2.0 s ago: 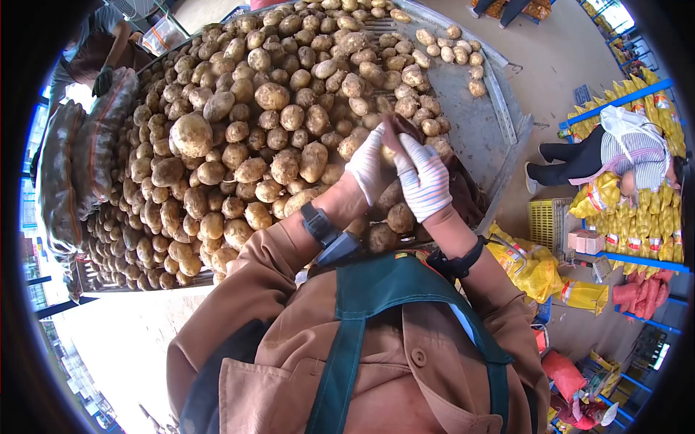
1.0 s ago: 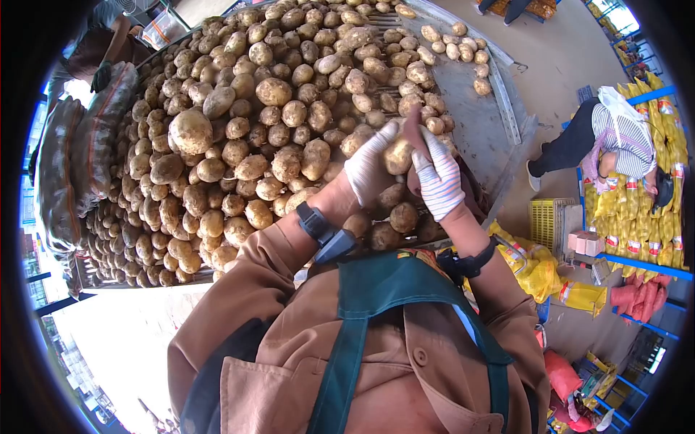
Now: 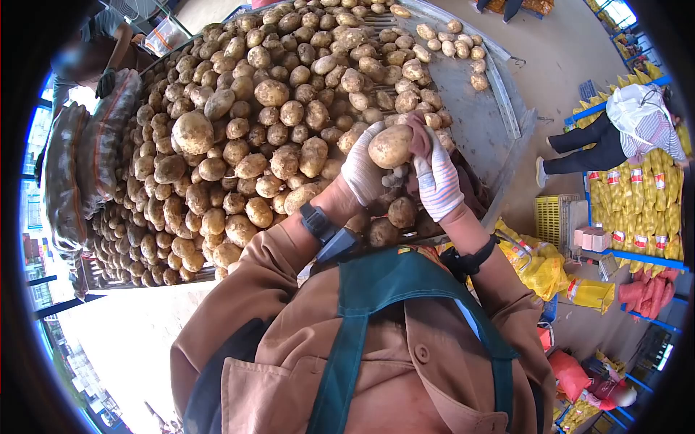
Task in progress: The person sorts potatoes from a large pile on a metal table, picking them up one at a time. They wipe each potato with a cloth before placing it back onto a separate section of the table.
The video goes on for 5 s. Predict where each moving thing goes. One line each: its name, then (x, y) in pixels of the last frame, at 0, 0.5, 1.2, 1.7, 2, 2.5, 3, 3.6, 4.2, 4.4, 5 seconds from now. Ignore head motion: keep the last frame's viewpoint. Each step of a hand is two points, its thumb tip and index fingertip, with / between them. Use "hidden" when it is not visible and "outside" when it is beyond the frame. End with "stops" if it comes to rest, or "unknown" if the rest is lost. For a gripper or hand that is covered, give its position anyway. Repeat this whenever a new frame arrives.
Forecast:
brown wiping cloth: (419, 139) (430, 188) (459, 195) (488, 203) (471, 195) (487, 186) (420, 190) (378, 121) (379, 154) (422, 141) (402, 160)
oval potato: (392, 146) (397, 152) (440, 202) (506, 281) hidden hidden hidden hidden hidden hidden hidden
round yellowish potato: hidden hidden hidden (404, 212) (404, 212) (406, 211) hidden hidden (374, 113) stops
left hand: (387, 132)/(412, 142) (379, 135)/(412, 147) (427, 182)/(455, 192) (512, 268)/(509, 275) (466, 250)/(461, 238) (413, 225)/(398, 193) (434, 191)/(427, 161) (401, 149)/(390, 120) (359, 111)/(386, 117) (347, 100)/(382, 112) (355, 104)/(382, 111)
right hand: (420, 154)/(426, 126) (441, 187)/(451, 156) (478, 195)/(481, 166) (520, 207)/(518, 184) (510, 189)/(506, 177) (514, 173)/(517, 155) (427, 200)/(425, 177) (393, 134)/(395, 115) (389, 171)/(379, 157) (424, 121)/(426, 111) (407, 153)/(406, 140)

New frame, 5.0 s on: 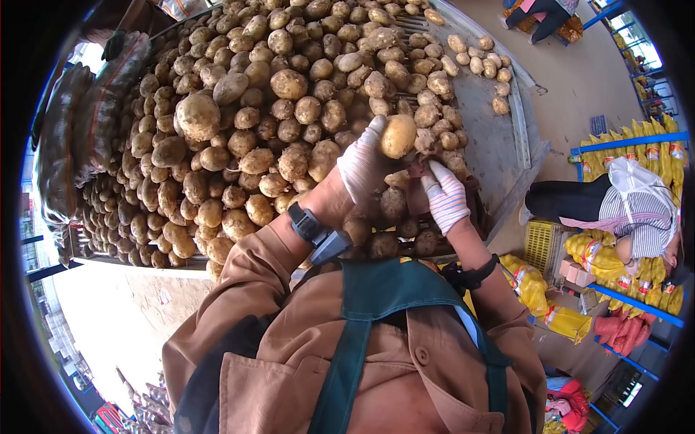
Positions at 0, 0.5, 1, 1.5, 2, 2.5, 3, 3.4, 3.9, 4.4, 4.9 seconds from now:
brown wiping cloth: (417, 182) (398, 163) (393, 171) (398, 168) (409, 179) (432, 177) (414, 180) (435, 210) (437, 210) (430, 216) (430, 216)
round yellowish potato: (397, 136) (396, 143) (394, 147) (390, 151) (389, 156) (397, 169) (394, 156) (388, 148) (406, 160) (422, 178) (422, 177)
left hand: (386, 125)/(410, 133) (395, 170)/(406, 136) (385, 126)/(412, 137) (381, 142)/(405, 157) (378, 135)/(413, 149) (387, 144)/(417, 156) (394, 159)/(409, 149) (369, 138)/(403, 135) (367, 138)/(410, 132) (403, 157)/(436, 161) (406, 159)/(433, 158)
right hand: (423, 176)/(425, 161) (403, 195)/(397, 175) (403, 202)/(389, 179) (405, 199)/(394, 180) (416, 192)/(408, 171) (438, 164)/(439, 140) (421, 203)/(410, 183) (448, 212)/(452, 192) (449, 212)/(455, 194) (428, 187)/(429, 175) (420, 181)/(437, 157)

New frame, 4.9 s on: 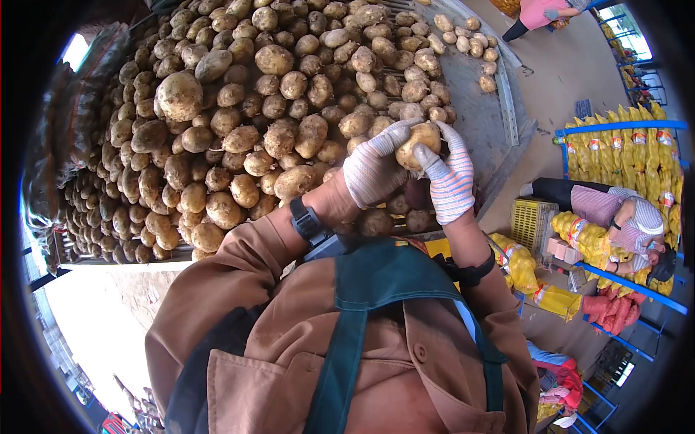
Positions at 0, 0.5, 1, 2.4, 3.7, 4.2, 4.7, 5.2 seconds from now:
brown wiping cloth: (418, 193) (418, 193) (418, 193) (418, 193) (428, 182) (492, 186) (475, 189) (443, 168)
round yellowish potato: (418, 145) (415, 146) (412, 144) (496, 197) hidden hidden hidden hidden
large round potato: (179, 97) (179, 97) (179, 97) (179, 97) (179, 97) (179, 95) (210, 85) (391, 158)
left hand: (402, 126)/(429, 126) (398, 126)/(427, 126) (395, 122)/(425, 124) (421, 183)/(428, 159) (363, 238)/(366, 218) (183, 103)/(150, 89) (194, 71)/(176, 65) (393, 122)/(423, 132)
right hand: (416, 148)/(432, 126) (437, 137)/(433, 125) (422, 157)/(430, 137) (522, 199)/(491, 183) (435, 209)/(436, 183) (523, 186)/(508, 176) (498, 182)/(488, 171) (451, 181)/(456, 155)

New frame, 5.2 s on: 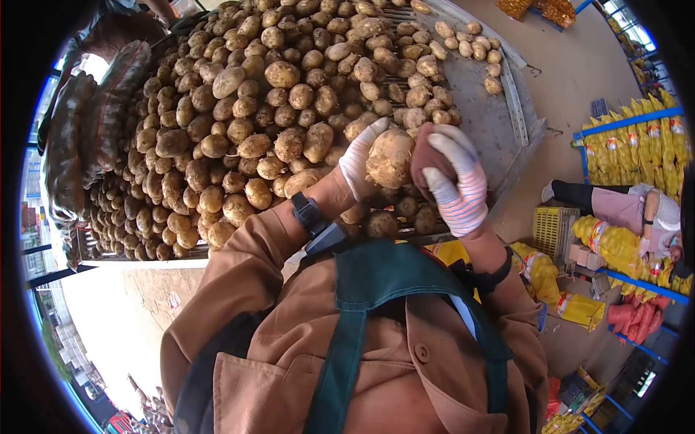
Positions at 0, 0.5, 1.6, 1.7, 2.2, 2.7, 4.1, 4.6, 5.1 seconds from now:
brown wiping cloth: (428, 158) (445, 167) (425, 140) (422, 146) (428, 144) (439, 152) (457, 143) stops
large round potato: (391, 158) (411, 146) (406, 168) (405, 161) (403, 151) (395, 131) (385, 127) (385, 126) (398, 137)
left hand: (384, 122)/(413, 129) (403, 137)/(426, 129) (411, 154)/(437, 139) (409, 163)/(431, 140) (391, 123)/(420, 137) (375, 108)/(412, 116) (361, 102)/(400, 121) (366, 104)/(402, 118) (380, 114)/(414, 122)
right hand: (431, 166)/(434, 141) (443, 163)/(449, 147) (421, 170)/(419, 153) (418, 183)/(415, 168) (422, 152)/(425, 126) (432, 162)/(439, 141) (417, 172)/(414, 157) (433, 156)/(437, 145) (404, 155)/(429, 124)

